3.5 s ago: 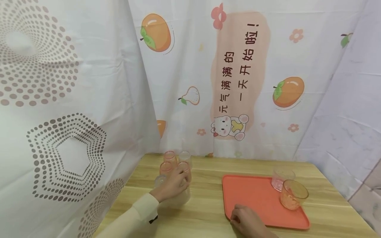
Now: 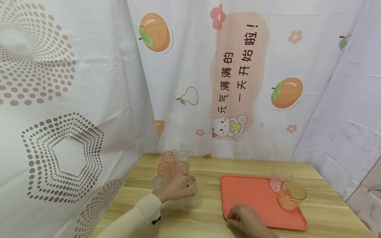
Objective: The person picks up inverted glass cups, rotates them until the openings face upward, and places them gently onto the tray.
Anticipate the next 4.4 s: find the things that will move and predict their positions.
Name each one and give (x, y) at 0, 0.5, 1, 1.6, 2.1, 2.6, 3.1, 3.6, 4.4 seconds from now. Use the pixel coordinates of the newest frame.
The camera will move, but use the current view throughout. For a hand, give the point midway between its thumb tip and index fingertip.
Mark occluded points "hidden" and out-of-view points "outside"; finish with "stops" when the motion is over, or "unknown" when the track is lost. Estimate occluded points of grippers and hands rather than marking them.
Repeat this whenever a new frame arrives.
clear glass cup: (192, 195) (202, 193) (209, 196) (217, 197) (221, 198) (227, 197) (234, 195) (245, 197) (263, 202)
left hand: (195, 189) (203, 189) (207, 192) (210, 195) (210, 202) (212, 211) (217, 216) (220, 218) (221, 218)
right hand: (227, 226) (222, 217) (221, 206) (226, 204) (228, 203) (235, 203) (243, 203) (254, 205) (273, 211)

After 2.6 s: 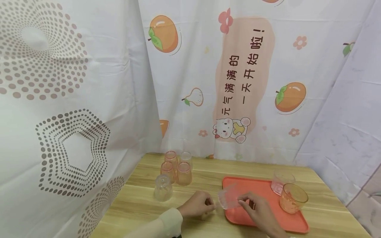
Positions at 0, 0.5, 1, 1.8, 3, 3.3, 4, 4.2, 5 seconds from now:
clear glass cup: (230, 197) (237, 196) (248, 197) (266, 204) (280, 211) (281, 212) stops
left hand: (214, 211) (220, 216) (223, 218) stops
right hand: (238, 204) (246, 203) (257, 206) (275, 212) (288, 219) (285, 221) (278, 218) (275, 219) (247, 223)

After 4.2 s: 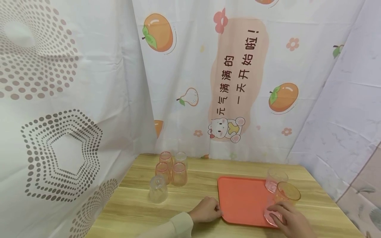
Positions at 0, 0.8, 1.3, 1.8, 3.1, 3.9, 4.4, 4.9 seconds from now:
left hand: (219, 218) (219, 218) (219, 219) (219, 219) (195, 194) (168, 180) (162, 180) (162, 184)
right hand: (271, 218) (243, 223) (232, 226) (227, 228) stops

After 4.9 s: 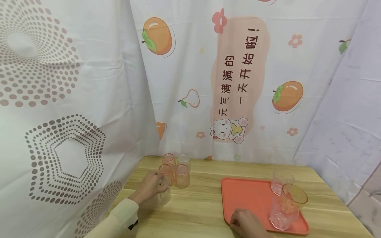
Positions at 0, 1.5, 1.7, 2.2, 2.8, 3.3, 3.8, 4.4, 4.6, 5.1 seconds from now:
clear glass cup: (162, 193) (162, 193) (162, 194) (168, 196) (177, 198) (183, 199) (192, 201) (203, 198) (207, 199) (213, 200)
left hand: (164, 186) (163, 190) (163, 191) (169, 192) (178, 193) (184, 194) (194, 196) (203, 194) (206, 195) (213, 198)
right hand: (231, 232) (231, 233) (231, 233) (231, 233) (230, 233) (230, 232) (232, 232) (231, 229) (230, 226) (228, 218)

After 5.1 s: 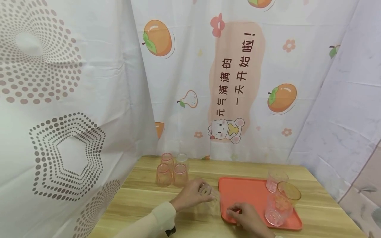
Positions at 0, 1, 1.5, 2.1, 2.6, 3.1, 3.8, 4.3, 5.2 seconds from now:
clear glass cup: (211, 196) (221, 199) (224, 195) (232, 191) (238, 188) (244, 185) (253, 180) (256, 181) (256, 181)
left hand: (211, 195) (214, 201) (212, 211) (216, 219) (219, 219) stops
right hand: (226, 215) (230, 204) (232, 199) (239, 196) (244, 194) (249, 189) (259, 183) (261, 185) (261, 186)

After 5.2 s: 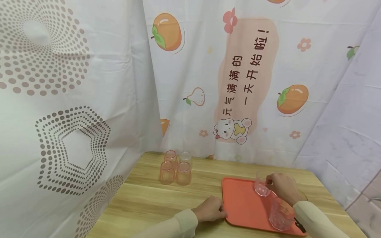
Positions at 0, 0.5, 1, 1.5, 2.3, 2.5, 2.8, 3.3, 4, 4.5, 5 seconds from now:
left hand: (222, 218) (223, 218) (223, 219) (223, 219) (223, 218) (223, 218) (223, 218) (222, 218) (221, 217) (209, 202) (190, 177)
right hand: (267, 189) (270, 188) (267, 187) (255, 195) (241, 217) (238, 221) (236, 228) stops

